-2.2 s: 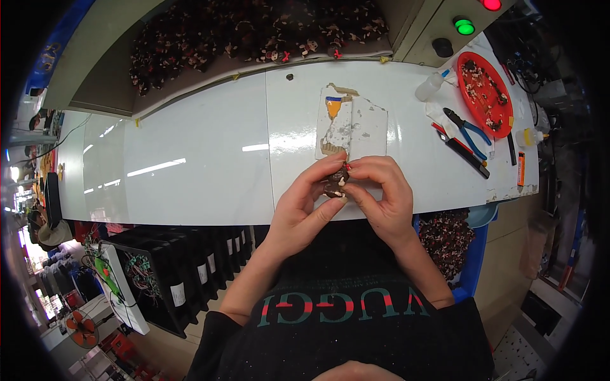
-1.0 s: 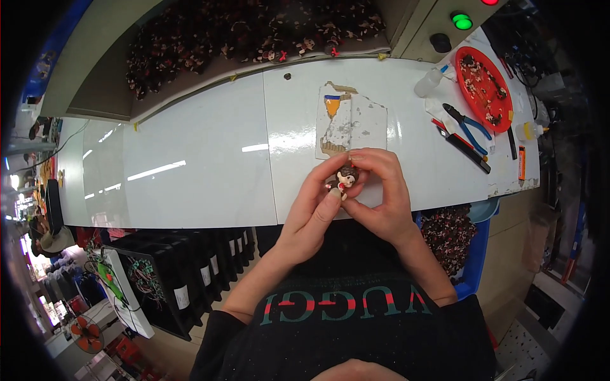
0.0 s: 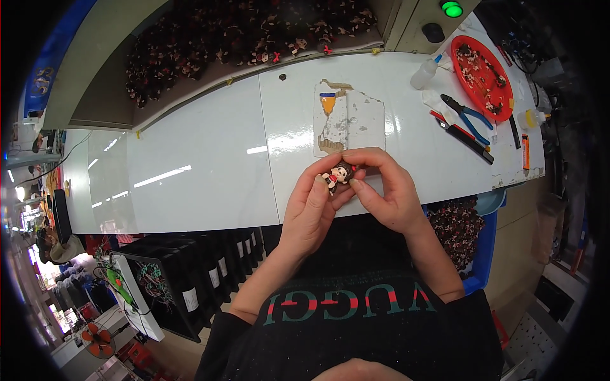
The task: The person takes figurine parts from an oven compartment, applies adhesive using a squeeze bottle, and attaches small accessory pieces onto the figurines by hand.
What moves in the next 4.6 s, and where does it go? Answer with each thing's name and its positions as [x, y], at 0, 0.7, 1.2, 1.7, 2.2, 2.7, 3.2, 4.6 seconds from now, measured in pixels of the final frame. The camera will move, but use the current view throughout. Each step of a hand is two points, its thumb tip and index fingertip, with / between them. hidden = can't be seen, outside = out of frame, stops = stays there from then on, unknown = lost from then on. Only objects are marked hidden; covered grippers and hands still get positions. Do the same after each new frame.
small brown doll figurine with red bow: [338, 176] [370, 203] [421, 220] hidden hidden hidden hidden hidden
small brown doll figurine with red bow: hidden hidden hidden hidden hidden [328, 182] [333, 185] [336, 193]
left hand: [316, 178]/[335, 154] [349, 206]/[354, 169] [385, 220]/[384, 177] [248, 39]/[244, 25] [237, 31]/[229, 11] [320, 184]/[321, 161] [313, 184]/[326, 162] [319, 198]/[329, 171]
right hand: [356, 184]/[350, 159] [378, 216]/[387, 163] [425, 232]/[429, 188] [421, 234]/[421, 219] [384, 230]/[382, 216] [343, 201]/[341, 178] [341, 200]/[344, 181] [339, 211]/[345, 192]

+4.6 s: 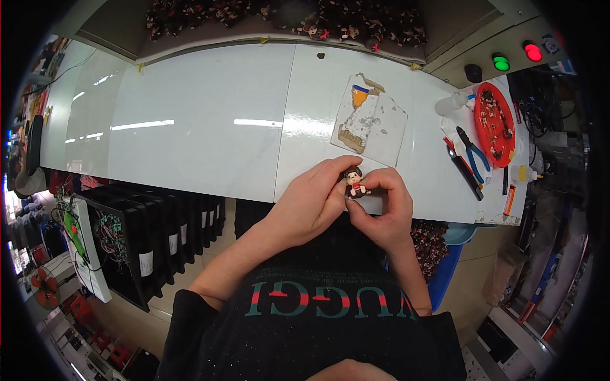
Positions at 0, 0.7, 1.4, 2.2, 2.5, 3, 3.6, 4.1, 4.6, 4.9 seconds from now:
small brown doll figurine with red bow: [355, 182] [346, 180] [337, 179] [338, 184] [338, 184] [339, 185] [338, 187] [343, 190] [351, 191] [356, 191]
small squeeze bottle with blue nozzle: [451, 103] [451, 103] [449, 111] [403, 196] [401, 195] [402, 196] [454, 173] [454, 113] [447, 106] [447, 106]
left hand: [339, 182]/[354, 158] [357, 198]/[357, 156] [349, 203]/[349, 158] [348, 208]/[348, 161] [348, 208]/[348, 162] [346, 209]/[349, 164] [349, 210]/[351, 171] [352, 210]/[355, 174] [356, 207]/[363, 175] [363, 208]/[366, 175]
right hand: [349, 201]/[365, 183] [404, 187]/[419, 172] [436, 114]/[448, 103] [385, 222]/[401, 189] [383, 220]/[400, 187] [383, 219]/[403, 190] [437, 193]/[439, 165] [447, 116]/[451, 102] [514, 178]/[533, 176] [525, 167]/[535, 174]

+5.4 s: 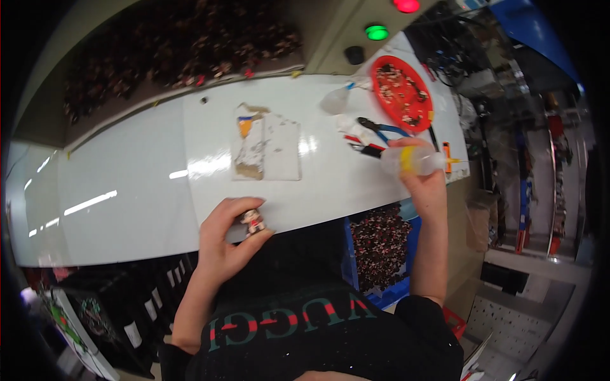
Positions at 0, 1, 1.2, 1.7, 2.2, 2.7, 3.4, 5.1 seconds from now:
small brown doll figurine with red bow: [253, 221] [242, 229] [242, 228] [245, 228] [246, 227] [246, 227] [248, 222] [243, 219]
squeeze bottle with yellow nozzle and band: [413, 160] [328, 211] [326, 211] [323, 215] [322, 214] [323, 216] [466, 144] [441, 123]
left hand: [264, 230]/[254, 203] [257, 243]/[245, 211] [256, 243]/[244, 211] [258, 242]/[248, 210] [258, 241]/[248, 211] [259, 241]/[248, 209] [262, 234]/[252, 206] [257, 233]/[249, 201]
right hand: [405, 170]/[411, 138] [319, 235]/[301, 192] [318, 233]/[300, 193] [317, 234]/[299, 198] [319, 231]/[301, 197] [321, 232]/[302, 198] [450, 150]/[453, 130] [257, 250]/[256, 190]

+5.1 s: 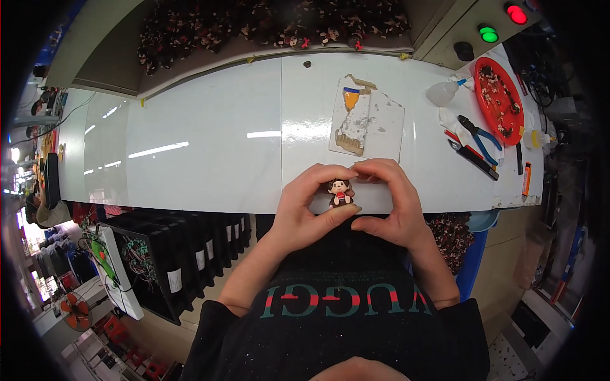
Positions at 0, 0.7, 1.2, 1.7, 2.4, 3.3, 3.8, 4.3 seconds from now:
left hand: [350, 210]/[350, 176] [350, 218]/[345, 182] [348, 221]/[344, 184] [356, 212]/[352, 177] [357, 215]/[356, 181] [350, 214]/[346, 173] [348, 208]/[350, 164] [348, 203]/[354, 157]
right hand: [347, 228]/[362, 166] [346, 234]/[357, 176] [344, 239]/[355, 180] [344, 226]/[354, 169] [345, 229]/[355, 167] [353, 210]/[354, 177] [354, 202]/[357, 174] [363, 186]/[362, 176]

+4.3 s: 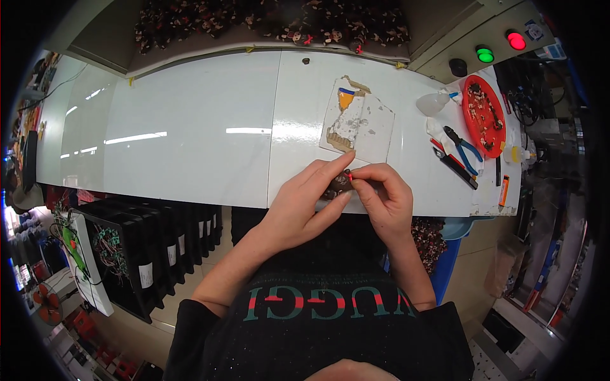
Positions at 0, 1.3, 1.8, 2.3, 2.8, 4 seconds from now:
small brown doll figurine with red bow: [338, 184] [363, 184] [361, 175] [356, 177] [345, 180] [361, 190]
left hand: [341, 198]/[351, 153] [354, 180]/[365, 159] [358, 180]/[358, 146] [359, 203]/[357, 145] [355, 204]/[352, 153] [372, 214]/[355, 177]
right hand: [356, 183]/[356, 173] [379, 180]/[380, 171] [362, 197]/[382, 175] [357, 199]/[368, 178] [355, 192]/[355, 184] [368, 194]/[375, 164]

